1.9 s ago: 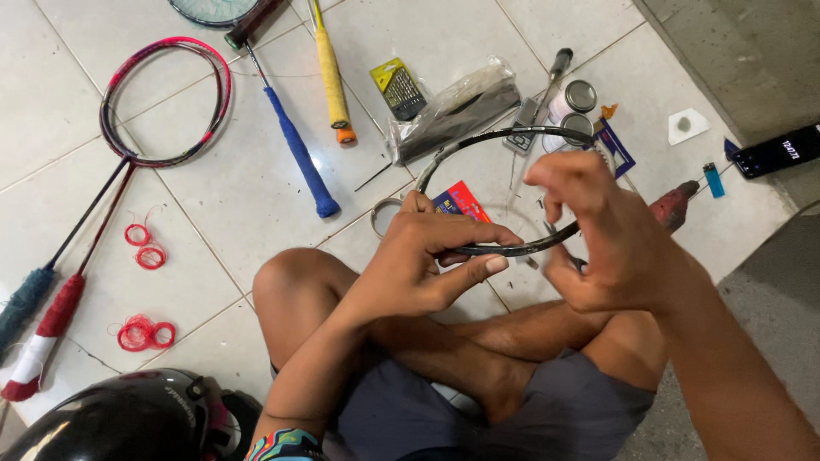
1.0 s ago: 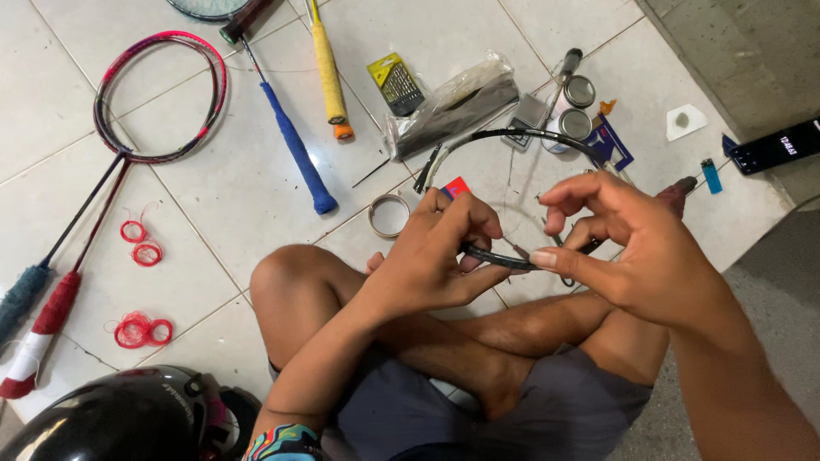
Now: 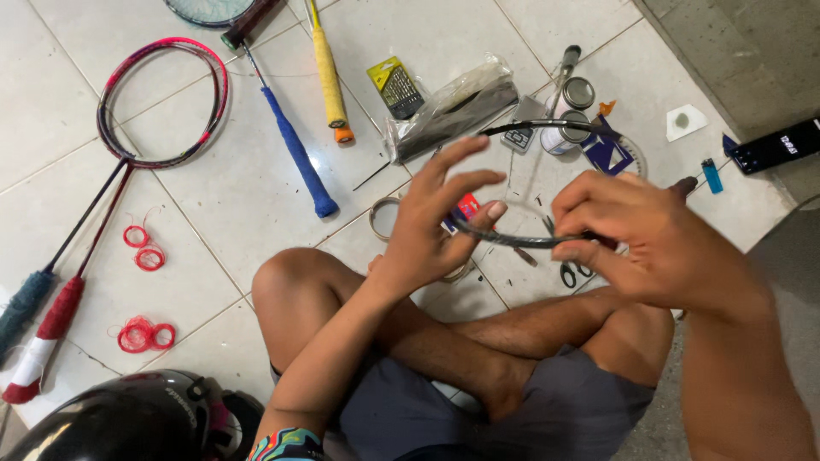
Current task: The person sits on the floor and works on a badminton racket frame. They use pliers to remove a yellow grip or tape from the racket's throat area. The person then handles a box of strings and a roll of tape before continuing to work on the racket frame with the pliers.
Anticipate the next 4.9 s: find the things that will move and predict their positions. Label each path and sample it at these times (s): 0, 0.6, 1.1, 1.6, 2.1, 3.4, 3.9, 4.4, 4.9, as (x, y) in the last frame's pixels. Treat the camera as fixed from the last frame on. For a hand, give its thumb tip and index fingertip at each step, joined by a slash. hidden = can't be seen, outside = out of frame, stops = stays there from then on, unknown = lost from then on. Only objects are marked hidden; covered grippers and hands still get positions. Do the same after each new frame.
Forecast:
black and white badminton racket: (538, 183) (486, 106) (522, 216) (526, 274) (513, 308) (536, 304) (564, 264) (550, 187) (521, 151)
left hand: (500, 206)/(501, 182) (371, 163)/(359, 201) (445, 156)/(432, 190) (500, 208)/(490, 187) (506, 240)/(475, 240) (363, 211)/(449, 142) (499, 197)/(509, 170) (509, 229)/(493, 200) (485, 304)/(484, 280)
right hand: (554, 255)/(560, 249) (633, 155)/(702, 112) (581, 299)/(573, 283) (553, 375)/(544, 352) (544, 404)/(533, 382) (542, 410)/(531, 386) (593, 371)/(582, 344) (622, 211)/(625, 197) (573, 182)/(569, 170)

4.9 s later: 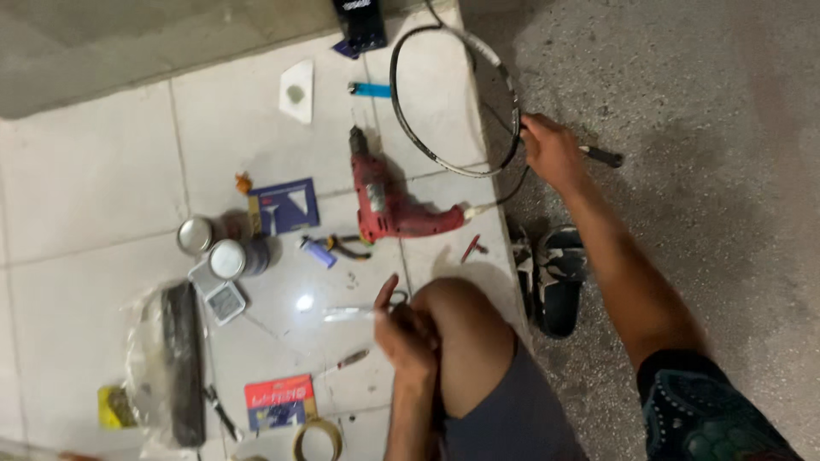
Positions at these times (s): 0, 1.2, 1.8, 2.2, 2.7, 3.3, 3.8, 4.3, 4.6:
black and white badminton racket: (459, 102) hidden (770, 204) stops
red and blue Li-Ning string package: (281, 403) (281, 403) (281, 403) (402, 185) (354, 81) (391, 105) (399, 103) (408, 107) (417, 109)
thin awl with brown handle: (343, 362) (343, 362) (343, 362) (453, 183) (440, 148) (425, 167) (428, 165) stops
left hand: (376, 308)/(391, 276) (471, 200)/(517, 217) (375, 170)/(404, 143) (382, 178)/(404, 152) (382, 128)/(376, 111) (427, 157)/(429, 134) (432, 162)/(435, 137) (439, 172)/(440, 141) (441, 174)/(443, 143)
right hand: (519, 131)/(518, 115) (684, 176)/(657, 142) (469, 215)/(467, 206) (472, 203)/(474, 197) (459, 169)/(464, 166) (441, 173)/(451, 186) (442, 168)/(442, 200) (445, 164)/(446, 207) (448, 165)/(439, 209)

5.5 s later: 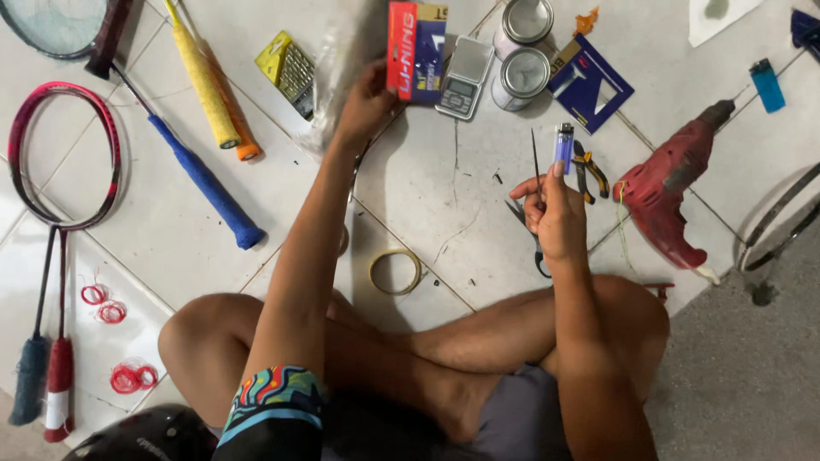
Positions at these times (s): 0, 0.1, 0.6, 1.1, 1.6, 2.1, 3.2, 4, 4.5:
black and yellow badminton racket: (197, 70) (197, 70) (197, 70) (197, 70) (197, 70) (197, 70) (197, 70) (197, 70) (152, 44)
red and blue Li-Ning string package: (418, 53) (398, 37) (400, 43) stops
thin awl with brown handle: (537, 169) (538, 166) (592, 144) (658, 117) (516, 144) (529, 122) stops
yellowish tape roll: (395, 271) (395, 271) (395, 271) (404, 268) (421, 116) stops
pale beige tape roll: (341, 238) (341, 238) (341, 238) (341, 238) (341, 238) (328, 231) (396, 123) (379, 130) (379, 130)
clear plastic bag with dark sheets: (340, 70) (322, 62) (309, 77) stops
left hand: (396, 90)/(396, 65) (381, 73)/(379, 42) (377, 80)/(366, 40) (395, 281)/(409, 237) (435, 143)/(413, 117) (352, 254)/(316, 208) (415, 147)/(381, 90) (249, 137)/(206, 75) (208, 124)/(202, 119)
right hand: (557, 164)/(514, 199) (559, 162)/(515, 193) (589, 155)/(545, 173) (642, 155)/(646, 145) (519, 163)/(521, 152) (540, 136)/(548, 124) (562, 157)/(586, 110) (525, 157)/(507, 157) (485, 187)/(511, 145)

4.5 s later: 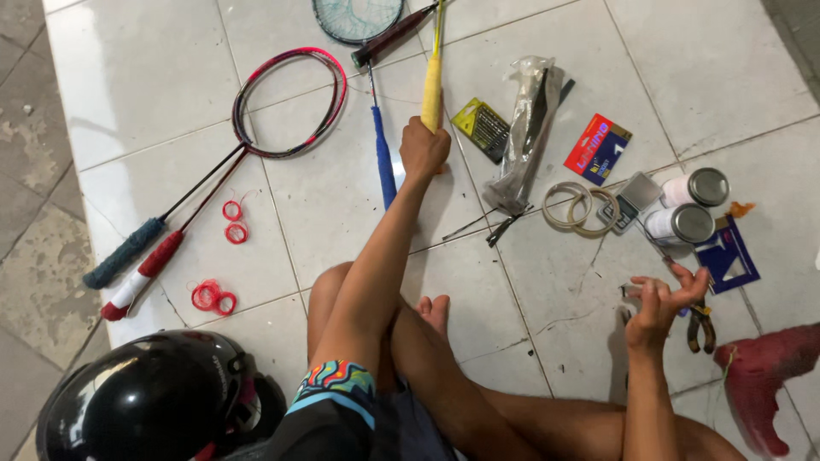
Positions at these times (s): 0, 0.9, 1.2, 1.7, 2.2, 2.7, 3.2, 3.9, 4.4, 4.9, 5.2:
black and yellow badminton racket: (434, 64) (694, 128) (607, 214) (655, 280) (697, 307) (703, 312) (703, 311) (702, 314) (693, 308) (680, 286) (683, 283)
left hand: (439, 134)/(429, 128) (496, 135)/(490, 112) (438, 92)/(458, 73) (508, 141)/(532, 133) (535, 197)/(565, 189) (532, 219)/(564, 195) (531, 206)/(560, 189) (528, 202)/(548, 196) (525, 198)/(533, 184) (524, 161)/(530, 158) (530, 168)/(537, 150)
right hand: (653, 289)/(699, 267) (728, 332)/(754, 316) (721, 358)/(747, 344) (676, 307)/(681, 310) (714, 325)/(716, 329) (723, 328)/(725, 336) (723, 326)/(734, 334) (726, 328)/(737, 333) (715, 327)/(723, 330) (697, 311)/(708, 312) (700, 306)/(709, 314)

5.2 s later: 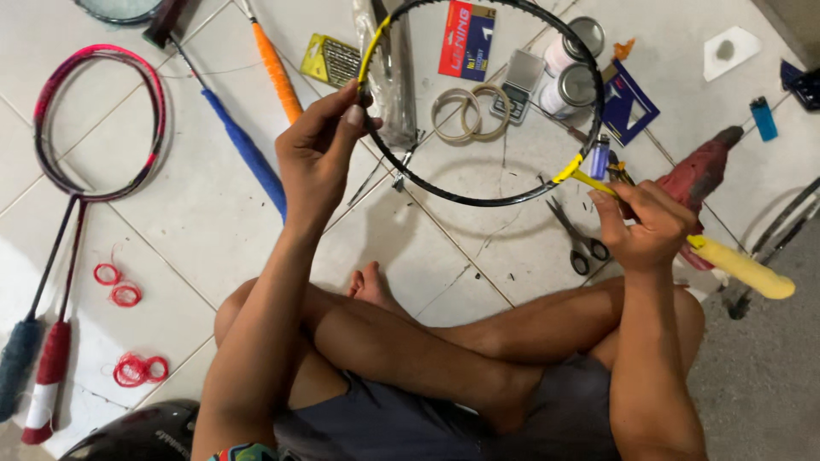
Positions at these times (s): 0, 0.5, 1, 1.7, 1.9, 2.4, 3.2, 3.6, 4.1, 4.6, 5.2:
black and yellow badminton racket: (570, 170) (572, 171) (576, 179) (596, 204) (603, 215) (601, 199) (592, 211) (589, 237) (595, 217) (584, 192) (578, 187)
left hand: (357, 113)/(356, 87) (347, 113)/(345, 83) (336, 120)/(333, 89) (330, 158)/(324, 141) (325, 177)/(324, 173) (334, 161)/(328, 138) (321, 147)/(309, 120) (304, 159)/(286, 156) (318, 164)/(304, 146) (318, 158)/(307, 122) (317, 146)/(309, 108)
right hand: (597, 184)/(608, 188) (597, 191)/(607, 190) (600, 197)/(608, 188) (625, 216)/(632, 198) (635, 236)/(636, 209) (627, 213)/(636, 200) (635, 228)/(647, 214) (612, 271)/(658, 233) (632, 233)/(641, 216) (609, 212)/(618, 196) (604, 207)/(614, 195)

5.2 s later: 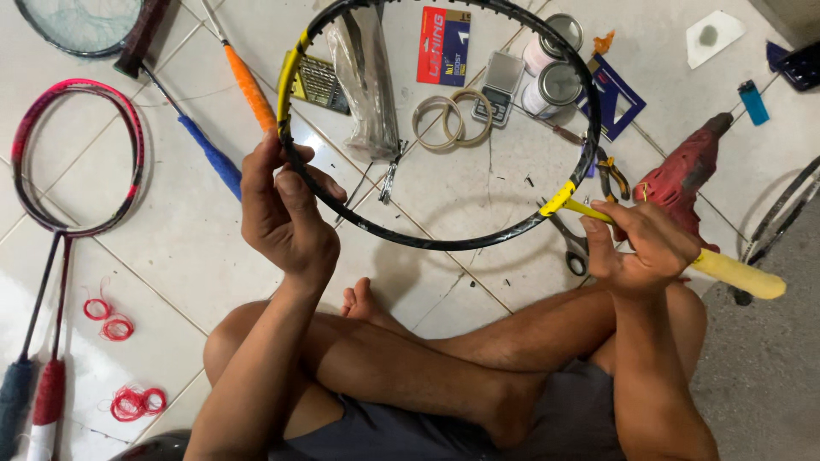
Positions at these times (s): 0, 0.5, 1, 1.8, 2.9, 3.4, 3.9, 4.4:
black and yellow badminton racket: (559, 200) (562, 203) (565, 198) (565, 243) (574, 188) (572, 184) stops
left hand: (285, 177)/(273, 139) (282, 185)/(270, 148) (259, 195)/(253, 132) (408, 200)/(404, 144) (426, 208)/(427, 162) (431, 209)/(433, 166) (430, 208)/(437, 171) (430, 210)/(437, 176)
right hand: (590, 214)/(600, 201) (592, 214)/(602, 201) (600, 213)/(603, 201) (606, 247)/(587, 226) (614, 206)/(591, 214) (605, 198)/(591, 213) (605, 201)/(591, 208) (603, 202)/(589, 204)

